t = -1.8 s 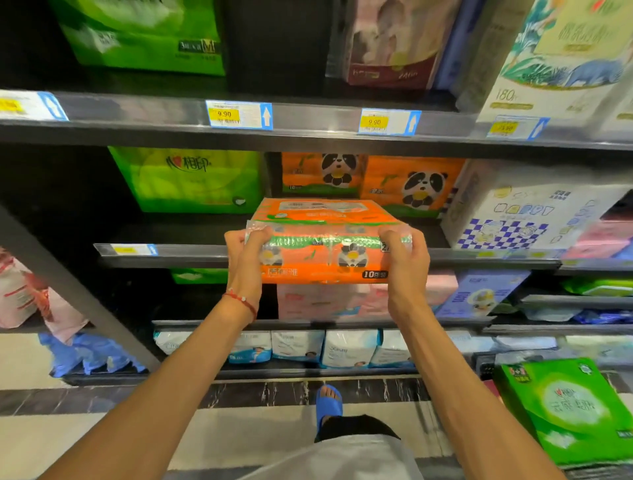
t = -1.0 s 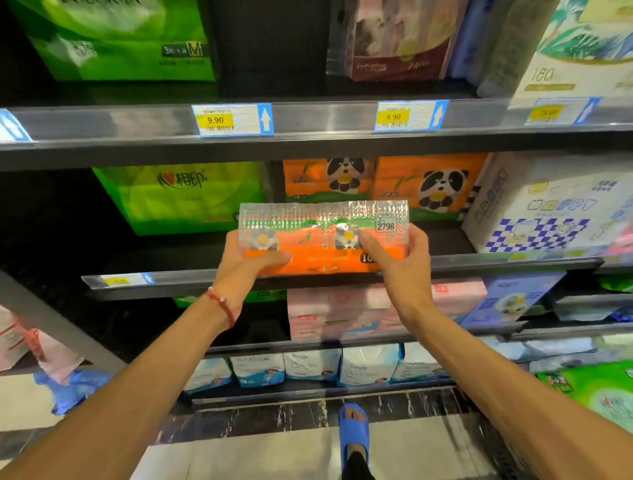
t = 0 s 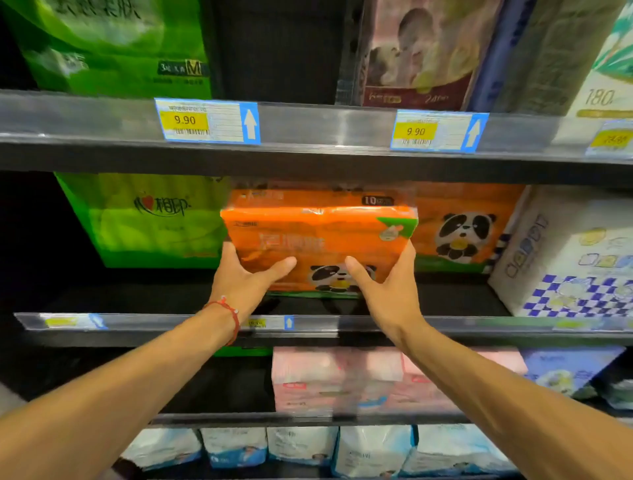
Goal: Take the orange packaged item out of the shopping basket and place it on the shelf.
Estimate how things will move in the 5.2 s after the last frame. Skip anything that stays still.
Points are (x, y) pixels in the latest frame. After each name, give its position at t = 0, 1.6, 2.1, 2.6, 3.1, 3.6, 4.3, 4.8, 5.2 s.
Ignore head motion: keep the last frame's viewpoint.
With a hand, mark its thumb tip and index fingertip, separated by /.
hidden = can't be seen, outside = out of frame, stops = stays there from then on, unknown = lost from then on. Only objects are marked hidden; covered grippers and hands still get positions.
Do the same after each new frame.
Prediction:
orange panda tissue pack: (318, 242) (324, 210) (326, 210) (331, 214) (334, 215) (334, 215) hidden hidden hidden
left hand: (295, 259)/(257, 233) (301, 240)/(274, 228) unknown
right hand: (344, 256)/(387, 229) (350, 241)/(372, 228) (357, 261)/(369, 231) (365, 270)/(366, 268) (346, 326)/(355, 302) outside unknown

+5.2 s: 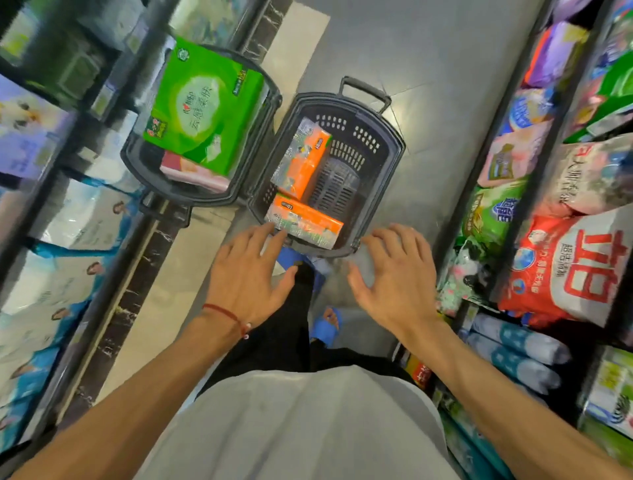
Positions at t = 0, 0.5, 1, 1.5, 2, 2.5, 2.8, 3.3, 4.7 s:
orange panda tissue pack: (302, 158) (302, 158) (302, 158) (302, 158) (300, 161) (307, 159) (314, 155) (305, 157) (312, 197)
left hand: (291, 269)/(278, 236) (274, 169)/(263, 147) (303, 155)/(282, 147) (308, 169)/(294, 176) (299, 173)/(292, 185) (298, 164)/(296, 189) (299, 168)/(296, 192) (294, 184)/(283, 199) (301, 240)/(273, 247)
right hand: (357, 261)/(372, 242) (336, 159)/(349, 144) (347, 124)/(351, 114) (323, 131)/(322, 122) (309, 145)/(318, 140) (316, 143)/(324, 137) (326, 138)/(335, 123) (321, 135)/(329, 116) (344, 165)/(330, 128)

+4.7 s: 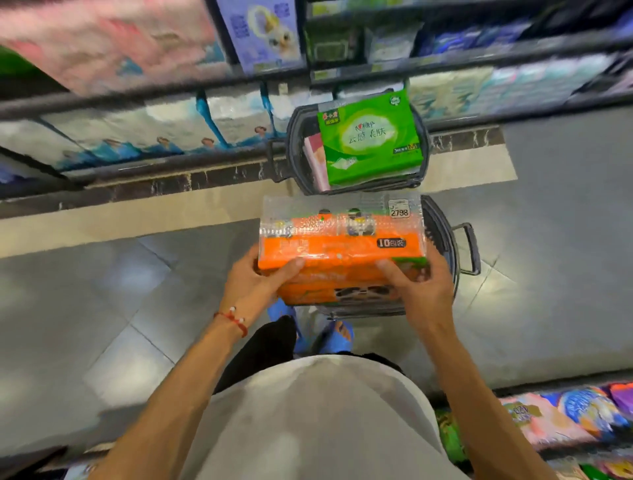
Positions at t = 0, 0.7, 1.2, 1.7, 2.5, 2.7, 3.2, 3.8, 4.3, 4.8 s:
orange panda tissue pack: (342, 252) (165, 187) (55, 73) (43, 14) outside outside outside outside outside outside
left hand: (305, 264)/(289, 249) (49, 167)/(68, 170) outside outside outside outside outside outside outside outside
right hand: (379, 258)/(402, 231) (144, 135)/(192, 126) outside outside outside outside outside outside outside outside

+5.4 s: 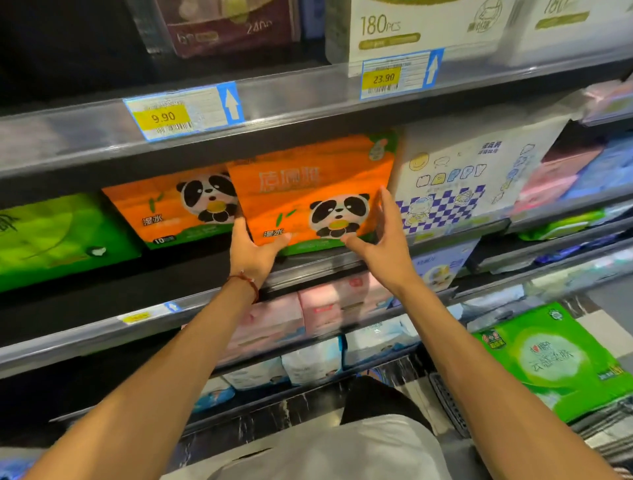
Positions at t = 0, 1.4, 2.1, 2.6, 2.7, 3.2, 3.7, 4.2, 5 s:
left hand: (289, 238)/(262, 217) (293, 277)/(283, 249) (413, 421)/(403, 362) outside outside outside outside outside outside
right hand: (338, 236)/(376, 184) (341, 278)/(353, 253) (480, 440)/(503, 402) outside outside outside outside outside outside

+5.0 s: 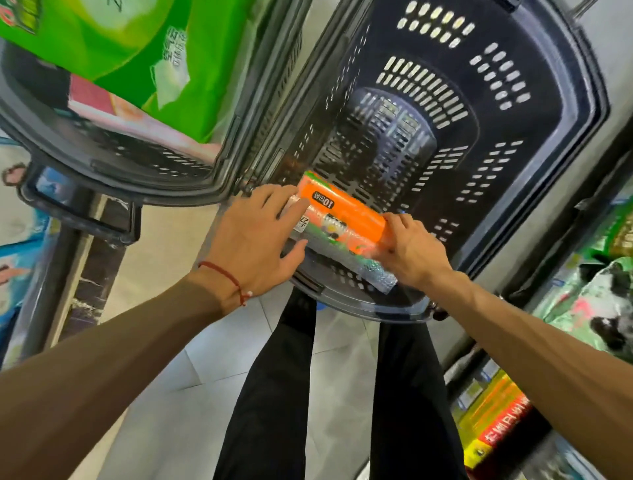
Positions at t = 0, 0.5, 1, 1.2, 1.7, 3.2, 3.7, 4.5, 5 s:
orange panda tissue pack: (341, 228) (365, 189) (382, 180) (398, 184) (539, 178) outside hidden hidden hidden
left hand: (299, 242)/(298, 200) (353, 182)/(316, 160) (360, 178)/(335, 159) (372, 181)/(351, 158) (501, 182)/(440, 153) outside/(458, 307) unknown
right hand: (365, 250)/(383, 215) (389, 210)/(417, 190) (403, 196)/(433, 190) (423, 203)/(455, 193) (618, 214)/outside unknown

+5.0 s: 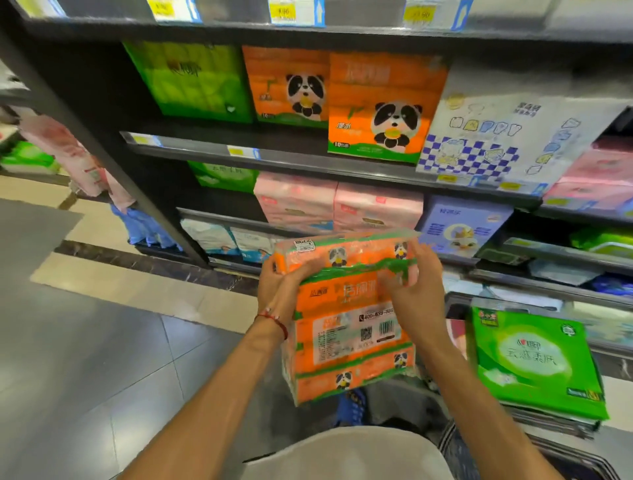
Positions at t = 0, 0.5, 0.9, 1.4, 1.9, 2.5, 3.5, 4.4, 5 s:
orange panda tissue pack: (346, 315) (336, 260) (286, 251) (195, 239) (190, 243) (188, 245) (185, 259) (191, 193) (242, 132)
left hand: (327, 263)/(298, 256) (313, 218)/(307, 219) (271, 216)/(274, 213) (187, 209)/(197, 195) (182, 200)/(206, 202) (170, 217)/(170, 200) (137, 215)/(169, 232) (152, 183)/(142, 187) (203, 116)/(192, 118)
right hand: (378, 274)/(397, 246) (321, 256)/(352, 228) (244, 254)/(302, 231) (202, 239)/(226, 220) (166, 236)/(208, 215) (183, 243)/(231, 224) (212, 221)/(229, 235) (226, 192)/(246, 196) (273, 127)/(289, 127)

